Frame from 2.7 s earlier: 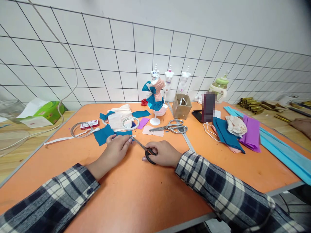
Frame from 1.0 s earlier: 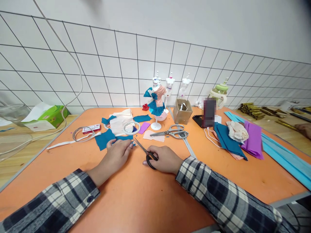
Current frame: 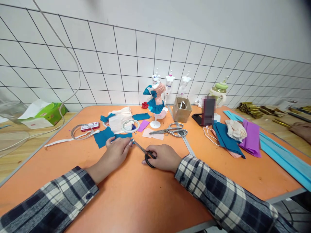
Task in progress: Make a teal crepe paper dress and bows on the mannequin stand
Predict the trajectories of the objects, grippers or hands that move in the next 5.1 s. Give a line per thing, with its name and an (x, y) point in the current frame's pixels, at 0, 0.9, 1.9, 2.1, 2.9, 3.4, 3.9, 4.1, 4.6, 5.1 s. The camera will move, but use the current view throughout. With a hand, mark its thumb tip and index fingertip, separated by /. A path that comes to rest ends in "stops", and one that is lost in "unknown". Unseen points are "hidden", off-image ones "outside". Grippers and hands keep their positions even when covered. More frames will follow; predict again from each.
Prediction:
black-handled scissors: (145, 152) (146, 152) (145, 153) (145, 153) (146, 153) (145, 153) (146, 149) (149, 144) (153, 146) (150, 140)
cream and teal paper bow: (132, 142) (132, 143) (133, 142) (133, 143) (133, 143) (132, 143) (133, 144) (130, 138) (132, 139) (143, 146)
left hand: (130, 143)/(131, 148) (132, 143)/(133, 148) (131, 144)/(131, 148) (132, 144)/(131, 148) (131, 144)/(130, 149) (131, 144)/(131, 149) (131, 144)/(131, 149) (129, 140)/(132, 143) (133, 143)/(132, 148) (145, 149)/(143, 152)
right hand: (143, 163)/(147, 156) (143, 163)/(147, 157) (143, 163)/(148, 158) (143, 163)/(148, 158) (143, 163)/(148, 158) (144, 163)/(148, 158) (145, 158)/(148, 151) (147, 154)/(151, 144) (154, 154)/(155, 148) (146, 149)/(146, 144)

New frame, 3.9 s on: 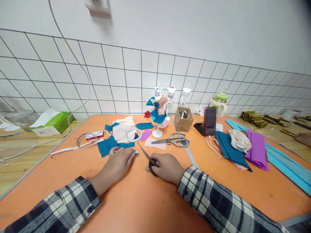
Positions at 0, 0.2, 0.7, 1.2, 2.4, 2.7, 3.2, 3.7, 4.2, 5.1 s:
black-handled scissors: (149, 159) (152, 154) (156, 155) (151, 150) stops
cream and teal paper bow: (136, 153) (133, 147) (135, 148) (146, 155) (144, 162) (145, 162) (144, 164) (146, 160) (148, 149) (141, 158)
left hand: (134, 153)/(134, 159) (133, 149)/(135, 152) (137, 152)/(135, 158) (148, 159)/(146, 162) (143, 157)/(143, 166) (144, 158)/(143, 167) (144, 158)/(143, 166) (140, 152)/(139, 155) (142, 156)/(139, 170) (142, 153)/(139, 159)
right hand: (148, 169)/(150, 161) (150, 164)/(154, 153) (157, 164)/(158, 158) (149, 159)/(149, 154) (146, 162)/(148, 162) (146, 163)/(148, 162) (147, 163)/(149, 165) (149, 163)/(151, 162) (156, 152)/(157, 154) (144, 170)/(147, 166)

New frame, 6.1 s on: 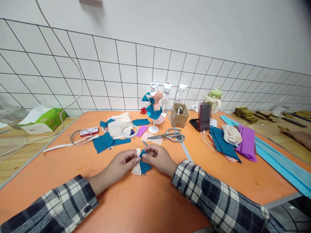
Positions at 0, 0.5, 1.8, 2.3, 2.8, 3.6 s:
cream and teal paper bow: (140, 161) (141, 163) (141, 162) (138, 156) stops
left hand: (141, 158)/(138, 164) (141, 160)/(141, 166) (142, 156)/(140, 160) (137, 150)/(136, 152) (141, 156)/(139, 147) (141, 157)/(140, 147)

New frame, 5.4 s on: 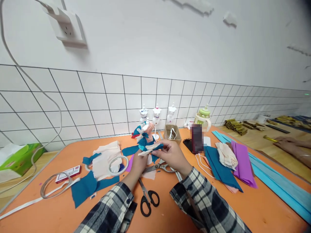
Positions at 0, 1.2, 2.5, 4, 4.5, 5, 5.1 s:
cream and teal paper bow: (151, 151) (152, 138) (153, 139) (155, 139) (150, 138) (143, 149) (134, 156)
mannequin stand with teal and peach dress: (146, 138) (153, 144) (154, 146) (156, 146) (153, 144) (145, 158) (135, 171)
left hand: (150, 151)/(152, 149) (156, 158)/(157, 166) (157, 160)/(158, 168) (159, 161)/(158, 170) (158, 160)/(159, 170) (142, 176)/(145, 180) (121, 186)/(129, 181)
right hand: (151, 153)/(152, 149) (152, 140)/(153, 136) (154, 141)/(155, 139) (157, 139)/(164, 122) (154, 137)/(162, 123) (145, 147)/(152, 126) (135, 156)/(144, 131)

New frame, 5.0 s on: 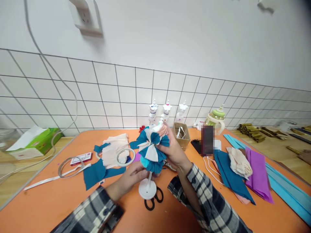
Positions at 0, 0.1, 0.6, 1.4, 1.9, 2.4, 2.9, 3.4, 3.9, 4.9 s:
cream and teal paper bow: (151, 144) (142, 150) (113, 160) (127, 156) (115, 165) (113, 160) (118, 163) (115, 164) (115, 163) (121, 162)
mannequin stand with teal and peach dress: (154, 154) (145, 165) (113, 177) (129, 168) (114, 182) (105, 175) (108, 173) (106, 174) (106, 175) (109, 171)
left hand: (148, 170)/(150, 175) (127, 178)/(135, 174) (104, 177)/(97, 161) (120, 187)/(124, 184) (113, 170)/(123, 157) (113, 165)/(117, 155) (122, 171)/(121, 157) (119, 170)/(119, 158) (119, 170)/(120, 160) (121, 170)/(120, 159)
right hand: (153, 142)/(161, 122) (144, 150)/(153, 126) (117, 160)/(140, 136) (128, 156)/(144, 133) (115, 166)/(131, 142) (120, 176)/(138, 129) (129, 161)/(128, 164) (126, 174)/(119, 167) (131, 167)/(121, 165) (140, 163)/(133, 151)

